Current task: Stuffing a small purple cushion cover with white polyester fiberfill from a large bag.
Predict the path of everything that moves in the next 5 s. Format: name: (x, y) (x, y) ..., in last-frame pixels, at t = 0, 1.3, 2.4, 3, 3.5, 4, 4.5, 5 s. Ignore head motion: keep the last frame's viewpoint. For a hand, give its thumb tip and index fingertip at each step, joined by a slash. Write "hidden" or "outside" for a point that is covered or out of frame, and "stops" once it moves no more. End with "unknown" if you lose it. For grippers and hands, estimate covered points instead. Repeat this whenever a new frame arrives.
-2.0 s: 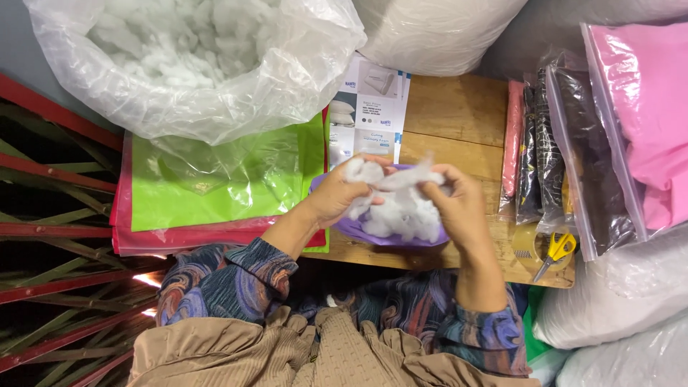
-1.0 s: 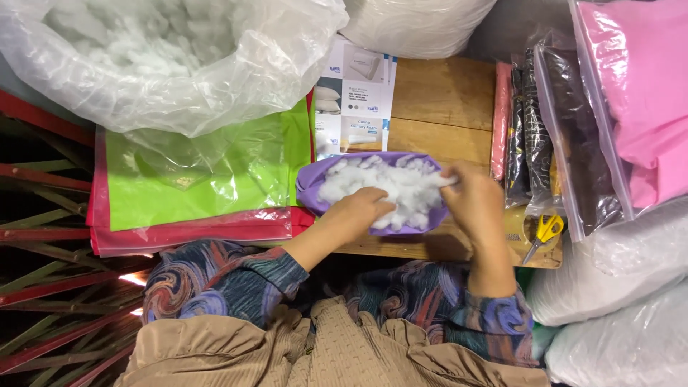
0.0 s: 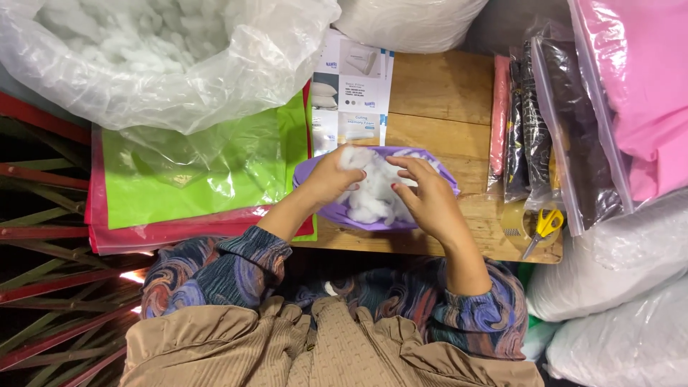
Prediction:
left hand: (366, 176)/(366, 154) (366, 183)/(375, 163) (365, 203)/(371, 183) (368, 204)/(366, 182) (343, 192)/(348, 186) (363, 210)/(363, 198) (348, 195)/(352, 183) (353, 203)/(367, 175)
right hand: (396, 188)/(390, 161) (404, 189)/(400, 176) (397, 214)/(392, 176) (405, 202)/(402, 184) (397, 211)/(391, 216) (388, 211)/(383, 196) (398, 210)/(389, 198) (384, 192)/(395, 163)

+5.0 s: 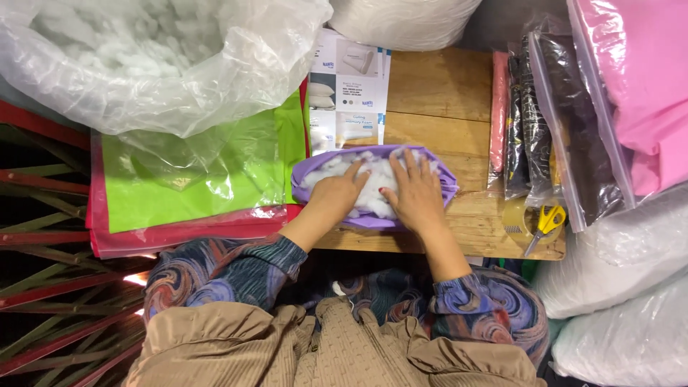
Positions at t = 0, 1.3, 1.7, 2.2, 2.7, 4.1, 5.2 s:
white fiberfill stuffing: (375, 187) (391, 184) stops
left hand: (352, 201)/(366, 173) (382, 186)/(389, 170) (381, 178)/(381, 166) (372, 168)/(359, 154) (368, 179)/(373, 174) (368, 194)/(372, 173) (378, 217)/(380, 171)
right hand: (383, 189)/(394, 160) (409, 183)/(417, 159) (407, 188)/(410, 181) (420, 182)/(423, 174) (411, 168)/(409, 168) (408, 195)/(407, 179) (380, 205)/(391, 163)

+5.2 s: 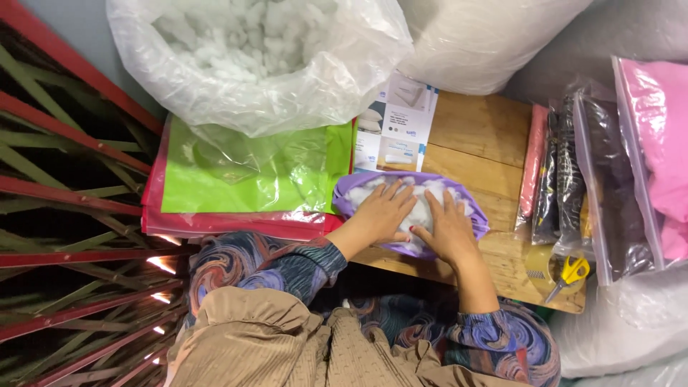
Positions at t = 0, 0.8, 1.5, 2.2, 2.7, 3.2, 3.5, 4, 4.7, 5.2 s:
handful of white fiberfill: hidden hidden outside (369, 125) (403, 149) (404, 148) (405, 152) (416, 170) (424, 187) (429, 179)
left hand: (409, 240)/(417, 197) (297, 47)/(287, 25) (279, 5)/outside (347, 113)/(367, 117) (404, 152)/(398, 147) (404, 151)/(399, 141) (404, 157)/(399, 147) (410, 180)/(410, 165) (423, 191)/(429, 166) (419, 176)/(421, 157)
right hand: (413, 229)/(428, 191) (319, 80)/(303, 51) (302, 1)/outside (397, 137)/(402, 128) (399, 178)/(404, 158) (411, 169)/(418, 156) (446, 152)/(449, 141) (472, 156)/(449, 142) (436, 174)/(441, 165) (500, 176)/(505, 176)

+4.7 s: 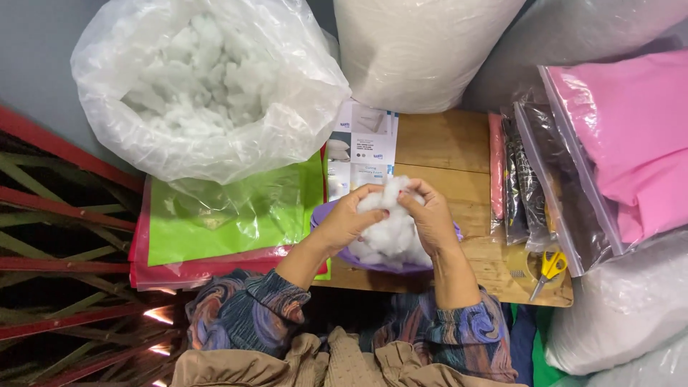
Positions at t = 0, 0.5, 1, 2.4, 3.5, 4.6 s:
handful of white fiberfill: (388, 210) (391, 202) (372, 191) (355, 172) (362, 191) (378, 197)
left hand: (385, 214)/(388, 191) (380, 201)/(381, 182) (363, 183)/(360, 167) (349, 168)/(346, 155) (359, 190)/(358, 177) (371, 194)/(371, 178)
right hand: (398, 196)/(402, 186) (454, 190)/(460, 189) (409, 200)/(406, 190) (413, 201)/(412, 200) (433, 227)/(433, 219) (407, 196)/(409, 196)

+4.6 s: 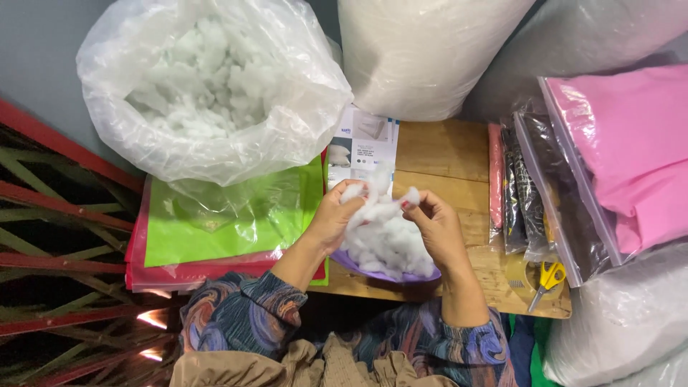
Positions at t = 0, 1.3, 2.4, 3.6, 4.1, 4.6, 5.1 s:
handful of white fiberfill: (374, 204) (348, 205) (374, 221) (341, 211) (358, 218) (363, 206) (360, 208)
left hand: (368, 202)/(368, 186) (344, 204)/(350, 191) (369, 215)/(368, 209) (352, 200)/(352, 195) (368, 202)/(369, 199) (353, 186)/(360, 183) (350, 186)/(355, 183)
right hand: (403, 204)/(405, 204) (465, 181)/(463, 177) (398, 208)/(403, 196) (406, 250)/(406, 237) (413, 241)/(413, 232) (403, 218)/(404, 212) (411, 205)/(413, 200)

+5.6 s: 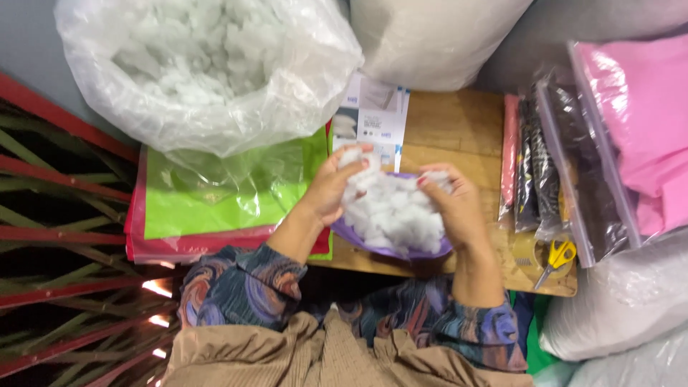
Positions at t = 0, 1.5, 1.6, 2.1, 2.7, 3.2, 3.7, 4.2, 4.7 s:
white fiberfill stuffing: (396, 217) (405, 211) (409, 213) (397, 211) (402, 205) (406, 210) (404, 210) (410, 213) (406, 209)
left hand: (369, 165)/(371, 150) (395, 239)/(415, 225) (397, 228)/(413, 213) (394, 190)/(397, 175) (398, 204)/(401, 175) (390, 198)/(395, 169) (393, 207)/(402, 173) (389, 201)/(396, 164) (384, 192)/(387, 156)
right hand: (420, 185)/(424, 172) (443, 218)/(452, 185) (437, 218)/(452, 176) (413, 215)/(412, 206) (410, 203)/(416, 185) (457, 183)/(453, 179) (414, 214)/(419, 170) (451, 194)/(454, 181) (451, 190)/(462, 166)

